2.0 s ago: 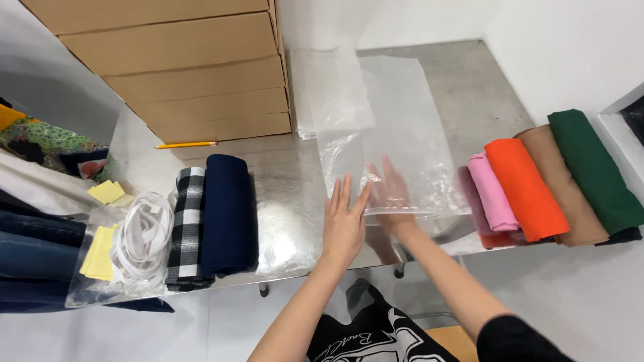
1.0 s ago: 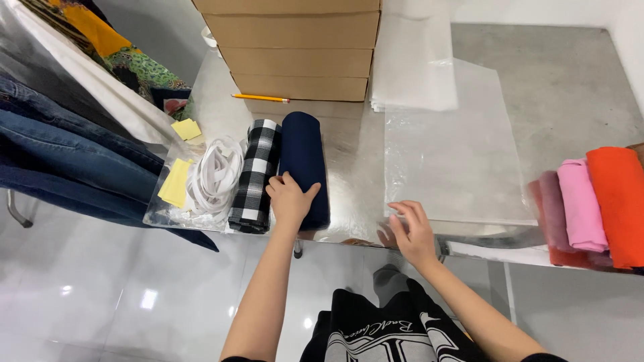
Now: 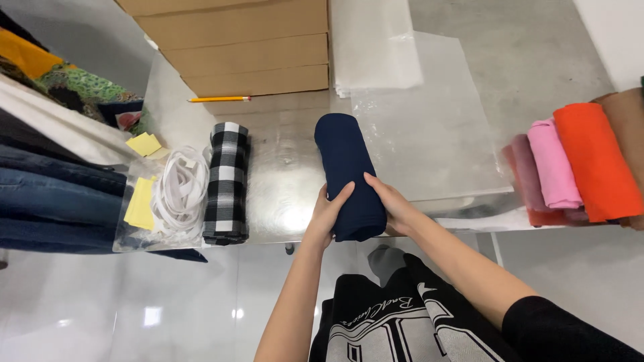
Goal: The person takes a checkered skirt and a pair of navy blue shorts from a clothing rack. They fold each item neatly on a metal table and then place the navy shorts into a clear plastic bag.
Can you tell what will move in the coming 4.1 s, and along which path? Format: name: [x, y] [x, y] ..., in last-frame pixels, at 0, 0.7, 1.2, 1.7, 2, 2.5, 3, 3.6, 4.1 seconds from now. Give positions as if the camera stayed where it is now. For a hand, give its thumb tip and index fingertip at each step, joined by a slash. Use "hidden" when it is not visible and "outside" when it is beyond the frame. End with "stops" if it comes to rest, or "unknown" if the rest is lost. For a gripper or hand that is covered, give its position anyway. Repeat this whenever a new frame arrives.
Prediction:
rolled navy blue shorts: [349, 176] [476, 189] [498, 193] [490, 206] [472, 217] [458, 222] [449, 199] [432, 147] [429, 150]
clear plastic bag: [425, 121] [425, 121] [417, 115] [416, 112] [422, 111] [425, 109] [424, 112] [425, 134] [421, 134]
left hand: [363, 175]/[331, 181] [458, 197]/[428, 184] [396, 206]/[396, 189] [389, 192]/[393, 189] [381, 182]/[400, 163] [383, 176]/[402, 134] [389, 185]/[413, 161] [420, 219]/[442, 211] [390, 212]/[383, 219]
right hand: [345, 168]/[355, 179] [528, 160]/[456, 170] [537, 173]/[494, 183] [503, 190]/[486, 199] [468, 205]/[462, 198] [444, 223]/[439, 191] [448, 180]/[446, 179] [441, 142]/[485, 135] [470, 162]/[495, 158]

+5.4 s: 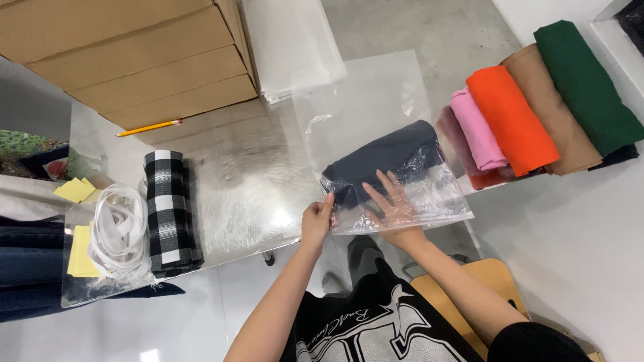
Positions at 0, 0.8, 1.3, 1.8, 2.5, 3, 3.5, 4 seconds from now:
rolled navy blue shorts: [382, 161] [353, 126] [329, 112] [322, 119] [316, 113] stops
clear plastic bag: [378, 146] [363, 143] [348, 154] [349, 167] [344, 174] [339, 173] [334, 173] [330, 164]
left hand: [332, 194]/[333, 212] [333, 201]/[324, 216] [291, 192]/[294, 211] [310, 201]/[304, 218] [276, 199]/[290, 212] [290, 201]/[289, 207] [274, 207]/[255, 201] [304, 138]/[290, 117]
right hand: [367, 210]/[362, 184] [341, 164]/[333, 152] [319, 151]/[311, 136] [312, 155]/[304, 141] [353, 168]/[357, 144] [395, 237]/[397, 205] [408, 164]/[404, 160] [329, 124]/[327, 103]

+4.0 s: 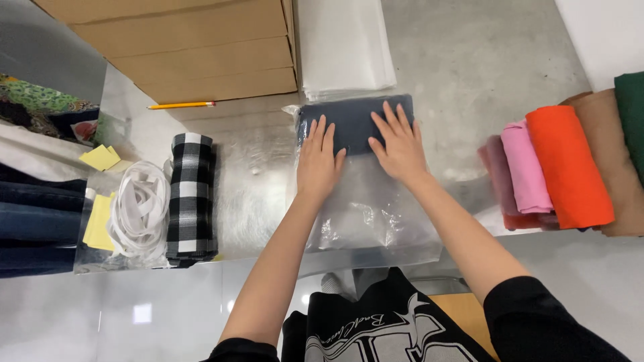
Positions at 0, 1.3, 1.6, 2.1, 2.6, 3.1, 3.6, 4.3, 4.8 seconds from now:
rolled navy blue shorts: [355, 123] [367, 96] stops
clear plastic bag: [364, 181] [376, 154] [372, 154] [376, 156] [376, 160] [377, 161] [378, 160] [376, 164] [372, 172]
left hand: [342, 150]/[332, 125] [343, 146]/[331, 127] [334, 153]/[316, 133] [316, 201]/[303, 179] [315, 232]/[302, 210] [309, 253]/[306, 243] [321, 248]/[320, 252] [314, 257]/[313, 259] [292, 239]/[289, 241]
right hand: [371, 139]/[373, 116] [359, 151]/[355, 132] [388, 145]/[395, 130] [317, 242]/[316, 211] [417, 248]/[421, 255] [316, 248]/[315, 255] [326, 251]/[328, 254] [453, 241]/[454, 244] [467, 228]/[474, 233]

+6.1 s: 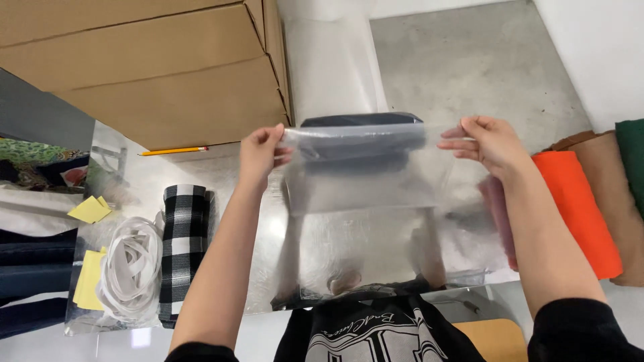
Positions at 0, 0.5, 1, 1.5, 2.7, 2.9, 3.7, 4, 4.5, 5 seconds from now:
rolled navy blue shorts: [360, 139] [362, 135] [359, 180] [361, 198] [363, 199] [363, 200] [362, 223] [363, 220] [362, 218] [363, 227]
clear plastic bag: [360, 161] [362, 140] [364, 208] [365, 227] [366, 226] [368, 224] [362, 237] [366, 237] [365, 234] [367, 243]
left hand: [281, 126]/[285, 134] [284, 120]/[287, 131] [290, 252]/[291, 256] [293, 278]/[292, 284] [288, 211]/[295, 223] [302, 190]/[306, 200] [303, 218]/[295, 221] [308, 251]/[290, 238] [306, 252]/[292, 247] [307, 248]/[297, 236]
right hand: [463, 119]/[457, 129] [478, 119]/[470, 129] [443, 231]/[441, 231] [439, 260]/[438, 264] [449, 194]/[435, 202] [438, 178]/[426, 185] [419, 219]/[430, 209] [411, 211]/[432, 184] [361, 219]/[374, 182] [379, 258]/[364, 194]

